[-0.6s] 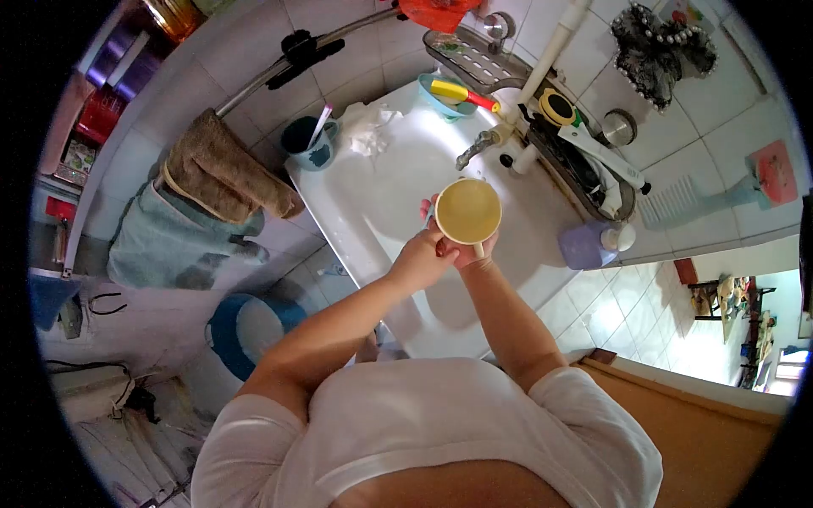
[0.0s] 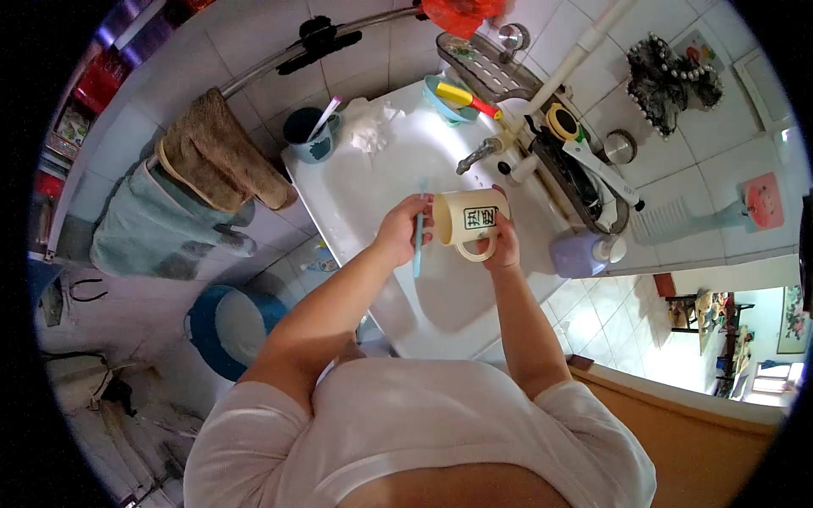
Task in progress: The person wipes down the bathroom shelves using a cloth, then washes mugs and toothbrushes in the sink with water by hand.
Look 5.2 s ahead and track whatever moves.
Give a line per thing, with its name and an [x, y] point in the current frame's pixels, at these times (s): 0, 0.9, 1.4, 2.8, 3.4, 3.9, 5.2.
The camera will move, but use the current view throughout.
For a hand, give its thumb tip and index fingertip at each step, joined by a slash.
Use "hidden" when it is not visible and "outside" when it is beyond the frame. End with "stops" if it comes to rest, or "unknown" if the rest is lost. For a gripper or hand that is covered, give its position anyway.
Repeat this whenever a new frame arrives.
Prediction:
cream-yellow mug: [465, 218] [474, 214] [438, 198] [477, 212] [449, 186] [438, 221] [503, 199]
light blue toothbrush: [418, 239] [426, 222] [410, 198] [439, 202] [407, 213] [386, 210] [403, 214]
left hand: [425, 200]/[432, 198] [443, 193]/[449, 191] [424, 190]/[427, 187] [460, 181]/[462, 185] [437, 181]/[437, 182] [427, 201]/[428, 207] [452, 172]/[455, 184]
right hand: [500, 213]/[491, 192] [509, 220]/[490, 206] [477, 145]/[489, 132] [472, 215]/[497, 195] [443, 194]/[471, 169] [462, 164]/[473, 157] [480, 235]/[486, 227]

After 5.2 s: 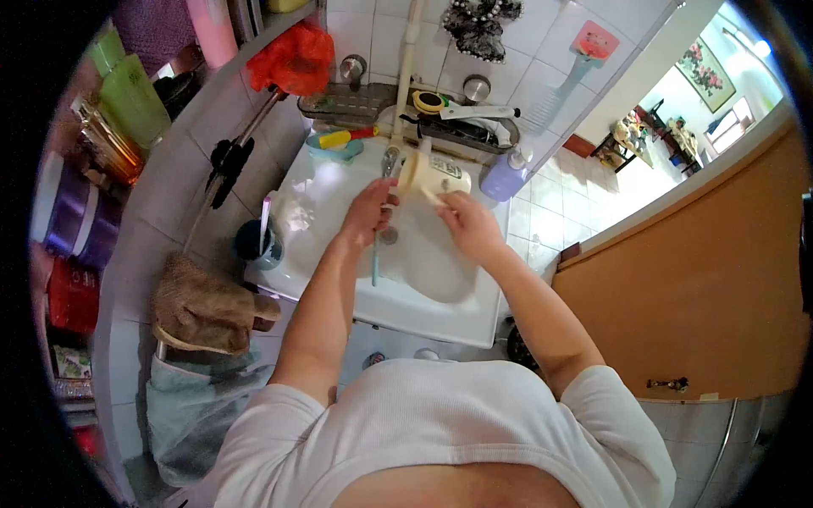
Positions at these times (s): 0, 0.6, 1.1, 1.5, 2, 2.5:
cream-yellow mug: [434, 178] [456, 253] [510, 262] [545, 289] [616, 328] [708, 435]
light blue toothbrush: [377, 241] [437, 213] [512, 222] [568, 264] [619, 308] [720, 416]
left hand: [387, 188]/[394, 195] [421, 156]/[426, 150] [510, 230]/[506, 217] [539, 273]/[538, 267] [499, 245]/[491, 234] [683, 433]/[698, 419]
right hand: [439, 210]/[438, 203] [484, 260]/[473, 264] [534, 280]/[522, 277] [563, 300]/[549, 299] [621, 354]/[610, 353] [694, 461]/[693, 453]

